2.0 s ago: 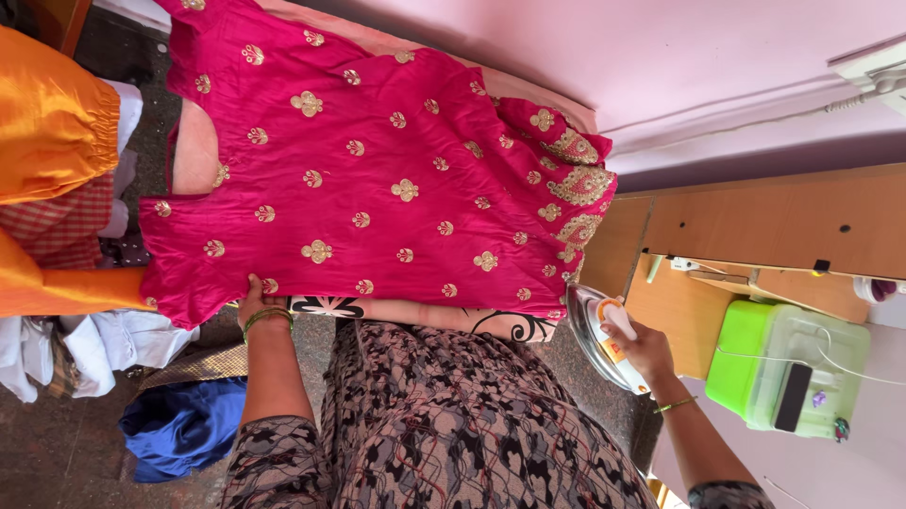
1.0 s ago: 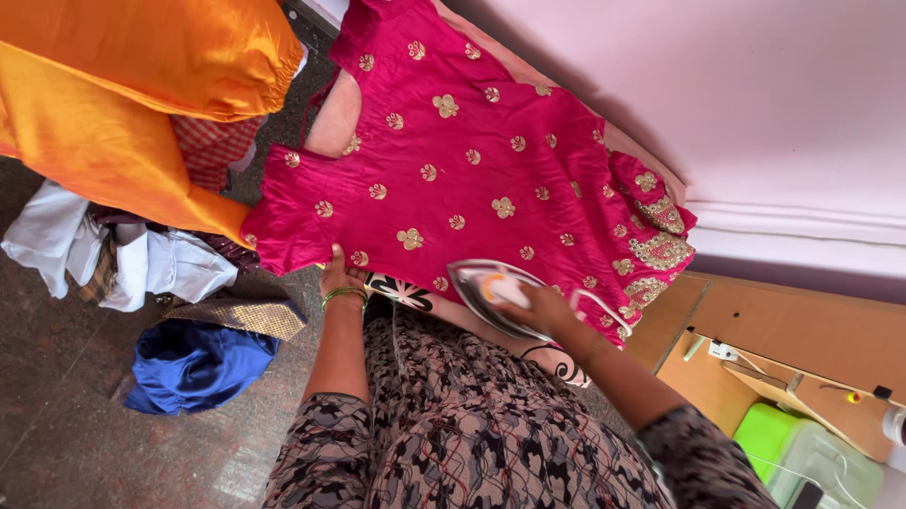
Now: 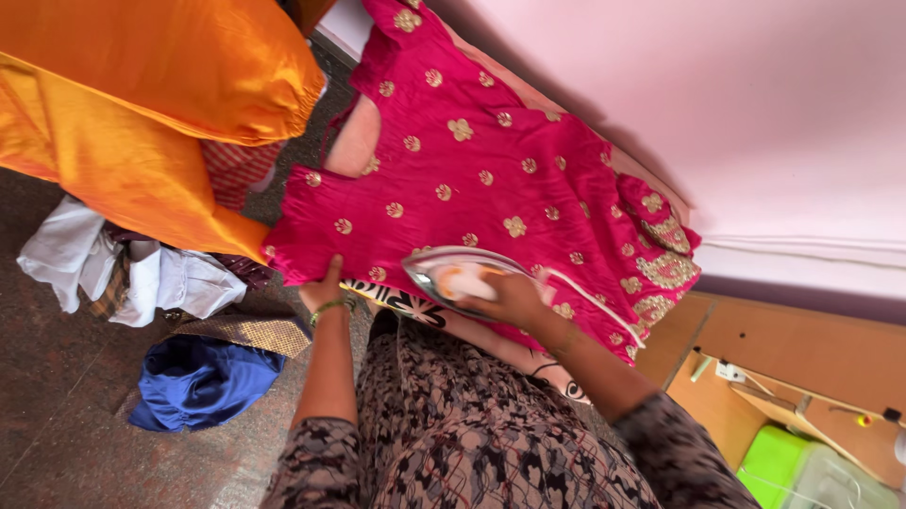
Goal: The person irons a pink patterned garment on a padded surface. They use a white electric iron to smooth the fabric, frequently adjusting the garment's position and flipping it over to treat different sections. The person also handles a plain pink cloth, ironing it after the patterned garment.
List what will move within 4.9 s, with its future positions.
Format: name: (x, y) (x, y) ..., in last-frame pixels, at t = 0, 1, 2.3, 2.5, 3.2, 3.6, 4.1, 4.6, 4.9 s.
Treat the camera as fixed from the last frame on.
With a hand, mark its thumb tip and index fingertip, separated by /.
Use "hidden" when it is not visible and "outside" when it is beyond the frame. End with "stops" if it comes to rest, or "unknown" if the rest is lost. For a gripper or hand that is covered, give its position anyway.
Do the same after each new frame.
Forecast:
pink garment with gold embroidery: (481, 198) (454, 198) (445, 165) (471, 142) stops
white electric iron: (467, 283) (541, 192) (487, 120) (489, 123) (414, 172) (416, 110) (426, 112) (419, 84) (420, 84)
left hand: (338, 258)/(329, 270) (346, 269)/(327, 271) (346, 267)/(324, 283) (344, 271)/(288, 289) (383, 243)/(350, 210) stops
right hand: (463, 308)/(482, 290) (552, 157)/(559, 185) (483, 90)/(503, 109) (486, 95)/(496, 116) (408, 150)/(419, 162) (408, 69)/(428, 97) (415, 72)/(433, 96) (423, 28)/(432, 63) (416, 27)/(429, 62)

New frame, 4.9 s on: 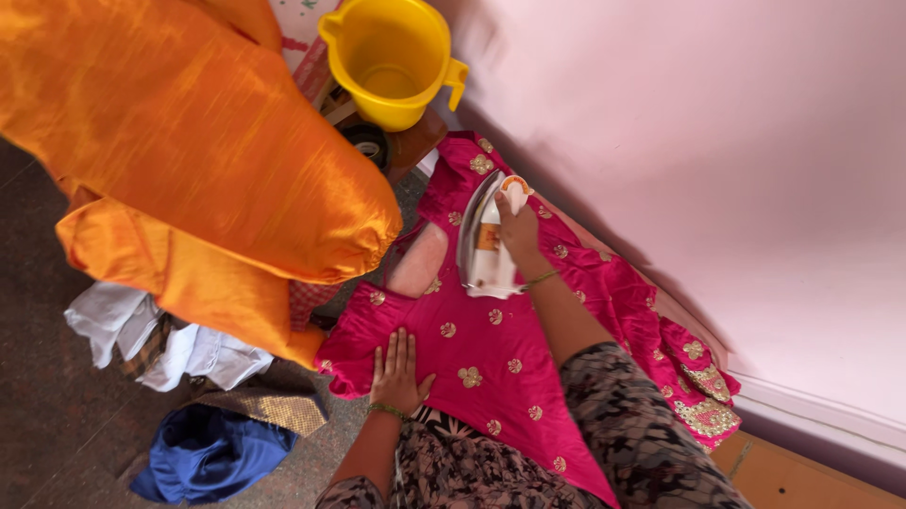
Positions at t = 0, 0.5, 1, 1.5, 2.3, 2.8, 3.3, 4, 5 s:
pink garment with gold embroidery: (531, 328) (531, 328) (521, 353) (514, 348) (521, 346) (518, 341) (535, 337) stops
white electric iron: (491, 236) (542, 395) (531, 441) (398, 385) (449, 425) (453, 430) (443, 423) (574, 465) (603, 477)
left hand: (433, 373)/(407, 335) (433, 374)/(409, 335) (343, 367)/(304, 370) (351, 381)/(342, 370) (344, 372)/(328, 383) (361, 389)/(315, 371) (365, 394)/(321, 371) (471, 417)/(459, 360) (465, 426)/(457, 351)
right hand: (497, 193)/(502, 217) (534, 376)/(541, 381) (527, 438)/(541, 432) (395, 355)/(419, 364) (449, 404)/(467, 408) (458, 418)/(478, 416) (440, 424)/(463, 409) (566, 459)/(571, 454) (589, 475)/(582, 479)

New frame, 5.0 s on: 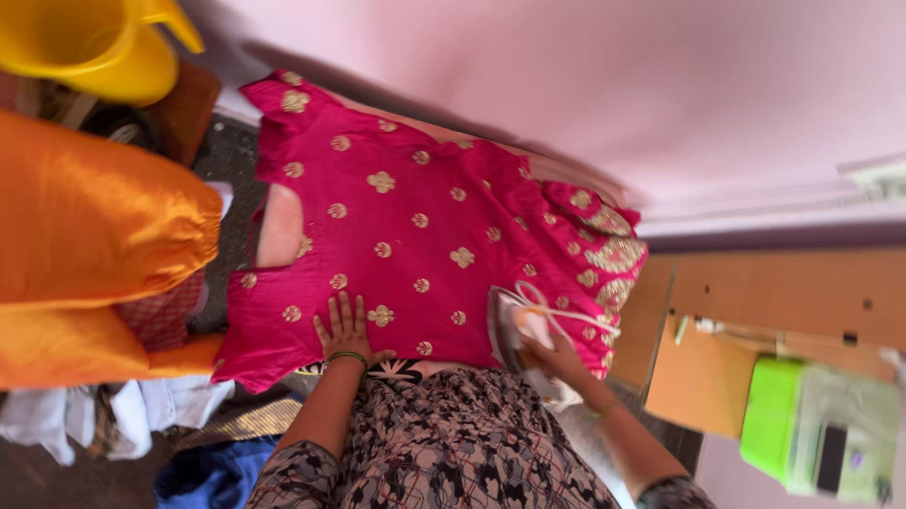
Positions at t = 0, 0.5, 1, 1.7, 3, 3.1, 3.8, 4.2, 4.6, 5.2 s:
pink garment with gold embroidery: (432, 240) (432, 240) (432, 240) (432, 240) (442, 241) (441, 243) (450, 248) (450, 240) (468, 179) (391, 235)
white electric iron: (524, 339) (564, 360) (531, 272) (646, 431) (801, 392) (798, 394) (776, 381) stops
left hand: (396, 358)/(357, 296) (403, 337)/(375, 284) (400, 351)/(387, 294) (402, 345)/(385, 291) (407, 324)/(390, 333) (407, 319)/(390, 330) (341, 304)/(346, 312) (285, 289)/(299, 283) (205, 90)/(197, 38) (149, 285)/(124, 297)
right hand: (527, 341)/(529, 347) (540, 357)/(543, 355) (508, 264)/(513, 274) (647, 401)/(643, 431) (766, 360)/(738, 379) (764, 366)/(733, 382) (507, 366)/(508, 340) (628, 349)/(628, 335) (725, 279)/(735, 275) (583, 383)/(583, 370)

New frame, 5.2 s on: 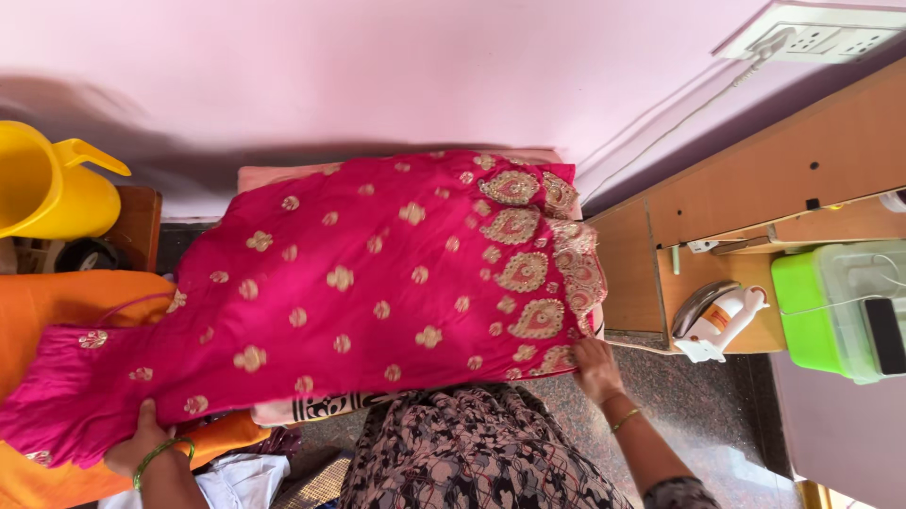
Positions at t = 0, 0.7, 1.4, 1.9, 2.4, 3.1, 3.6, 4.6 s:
pink garment with gold embroidery: (340, 283) (352, 285) (366, 293) (395, 234) (406, 225) (383, 268) (395, 276) (398, 265)
left hand: (146, 398)/(131, 414) (424, 389)/(414, 342) (349, 399)/(349, 387) (157, 285)/(151, 275) (76, 368)/(67, 344) (266, 416)/(244, 381) (419, 387)/(410, 349) (427, 193)/(428, 182)
right hand: (577, 357)/(572, 345) (584, 308)/(580, 290) (621, 326)/(617, 314) (626, 164)/(637, 162) (695, 266)/(689, 238) (595, 331)/(588, 321) (604, 337)/(597, 323) (544, 162)/(548, 172)

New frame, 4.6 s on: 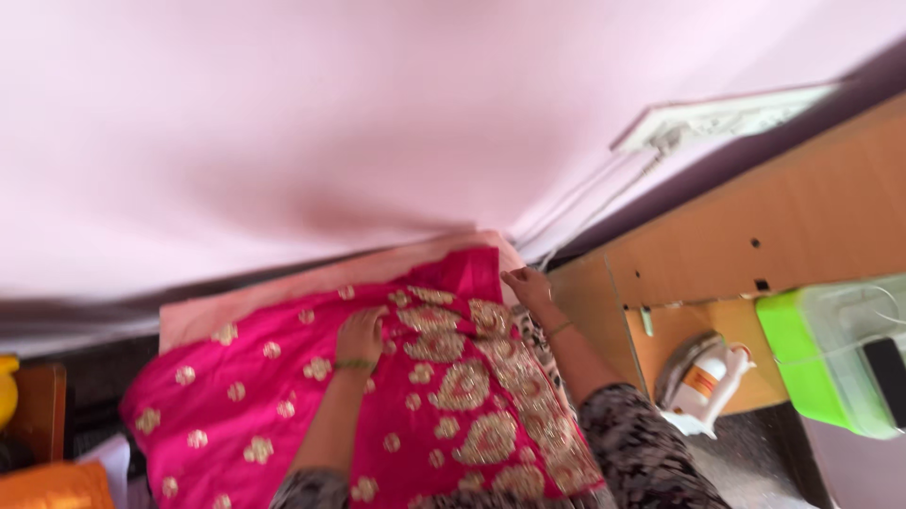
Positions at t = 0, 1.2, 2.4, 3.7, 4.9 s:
pink garment with gold embroidery: (354, 396) (361, 354) (344, 362) (393, 364) (353, 394)
left hand: (378, 320)/(380, 307) (392, 285)/(378, 282) (438, 293)/(468, 270) (514, 270)/(510, 240) (413, 380)/(396, 353)
right hand: (501, 272)/(509, 277) (484, 295)/(486, 282) (504, 335)/(530, 329) (520, 412)/(523, 375) (509, 312)/(534, 295)

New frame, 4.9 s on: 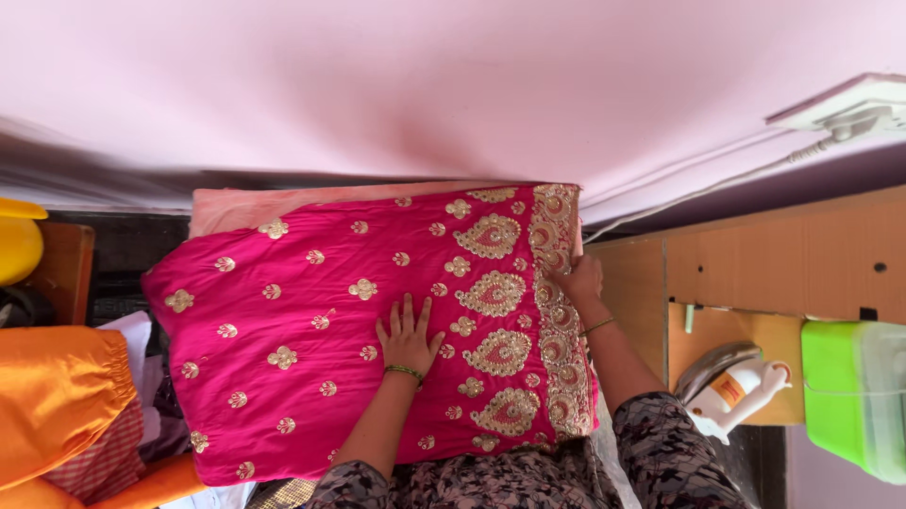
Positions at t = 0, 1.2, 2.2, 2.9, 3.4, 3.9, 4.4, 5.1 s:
white electric iron: (728, 389) (728, 389) (728, 389) (728, 389) (728, 389) (728, 389) (728, 389) (750, 387)
left hand: (440, 329)/(425, 298) (299, 233)/(314, 224) (301, 184)/(300, 185) (347, 228)/(323, 195) (353, 225)/(321, 192) (355, 234)/(328, 198) (450, 385)/(448, 354) (479, 447)/(485, 390)
right hand: (546, 275)/(574, 262) (487, 252)/(513, 213) (490, 249)/(520, 212) (398, 337)/(385, 319) (389, 229)/(408, 191) (434, 200)/(438, 184) (712, 387)/(729, 392) (757, 370)/(766, 376)

